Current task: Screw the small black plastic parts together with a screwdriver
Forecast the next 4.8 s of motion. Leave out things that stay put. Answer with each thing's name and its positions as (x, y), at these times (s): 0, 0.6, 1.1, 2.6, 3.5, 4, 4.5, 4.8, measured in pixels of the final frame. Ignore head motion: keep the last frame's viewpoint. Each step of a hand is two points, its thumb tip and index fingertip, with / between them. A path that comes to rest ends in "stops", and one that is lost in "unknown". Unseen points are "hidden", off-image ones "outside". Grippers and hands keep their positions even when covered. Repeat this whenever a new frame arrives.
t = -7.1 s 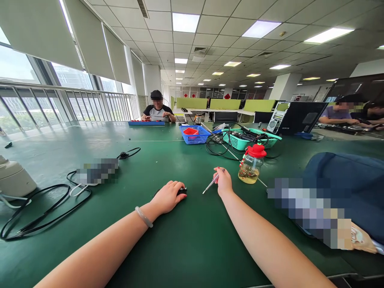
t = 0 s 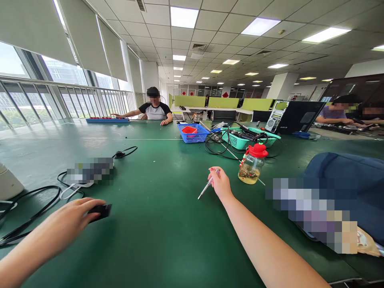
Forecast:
slim silver screwdriver: (208, 185) (204, 189) (201, 193) (188, 222) (195, 199) (207, 181) (199, 186) (203, 186)
black plastic housing: (100, 211) (185, 196) (181, 196) (180, 194) (179, 193) (181, 195) stops
left hand: (101, 211)/(106, 205) (185, 199)/(188, 185) (183, 199)/(184, 191) (180, 197)/(184, 192) (184, 198)/(184, 190) (184, 200)/(184, 190) stops
right hand: (210, 168)/(209, 170) (199, 176)/(204, 191) (197, 186)/(199, 200) (176, 216)/(187, 215) (186, 198)/(189, 202) (203, 171)/(202, 183) (192, 177)/(195, 189) (199, 174)/(203, 187)

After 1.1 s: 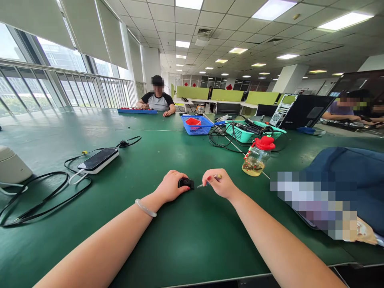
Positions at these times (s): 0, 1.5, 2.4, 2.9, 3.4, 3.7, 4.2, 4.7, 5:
slim silver screwdriver: (209, 181) (196, 209) (202, 187) (213, 170) (205, 175) (210, 175) (203, 181) (208, 176) (204, 178)
right hand: (206, 174)/(206, 188) (184, 202)/(194, 202) (194, 186)/(196, 190) (211, 160)/(209, 173) (199, 167)/(201, 178) (206, 164)/(210, 176) (195, 177)/(199, 187) (203, 168)/(203, 181) (196, 173)/(198, 183)

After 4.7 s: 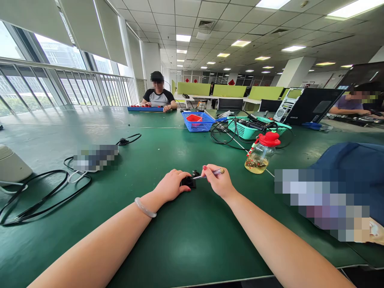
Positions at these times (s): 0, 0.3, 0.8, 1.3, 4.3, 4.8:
slim silver screwdriver: (208, 174) (205, 176) (213, 168) (206, 171) (213, 168) (213, 167)
black plastic housing: (189, 183) (188, 180) (187, 182) (185, 179) (76, 209) hidden
left hand: (190, 189)/(191, 177) (191, 185)/(193, 175) (179, 176)/(181, 174) (188, 185)/(189, 179) unknown
right hand: (203, 166)/(203, 179) (196, 171)/(198, 181) (211, 159)/(210, 170) (202, 165)/(202, 174) (212, 158)/(210, 168) (212, 158)/(210, 168)

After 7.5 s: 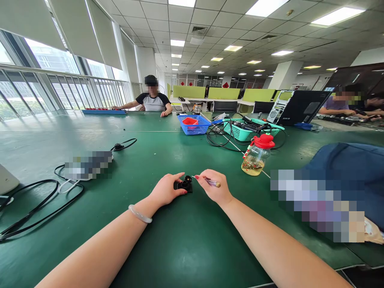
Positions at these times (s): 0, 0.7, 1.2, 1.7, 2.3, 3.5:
slim silver screwdriver: (206, 181) (208, 180) (198, 190) (202, 182) (205, 172) (210, 176)
left hand: (185, 191)/(185, 175) (185, 194)/(187, 181) (187, 192)/(188, 182) (187, 188)/(188, 177) (179, 180)/(181, 182) (193, 195)/(196, 182)
right hand: (196, 176)/(200, 185) (200, 168)/(204, 183) (186, 187)/(193, 195) (195, 174)/(200, 186) (202, 167)/(202, 175) (209, 162)/(207, 176)

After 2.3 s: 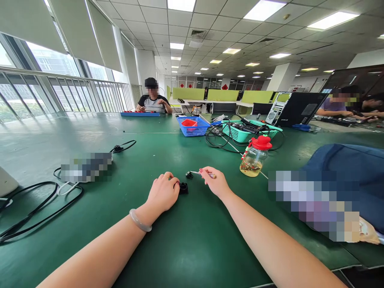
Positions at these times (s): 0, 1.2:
left hand: (178, 182)/(180, 184) (192, 197)/(194, 184)
right hand: (200, 169)/(200, 176) (208, 164)/(205, 177)

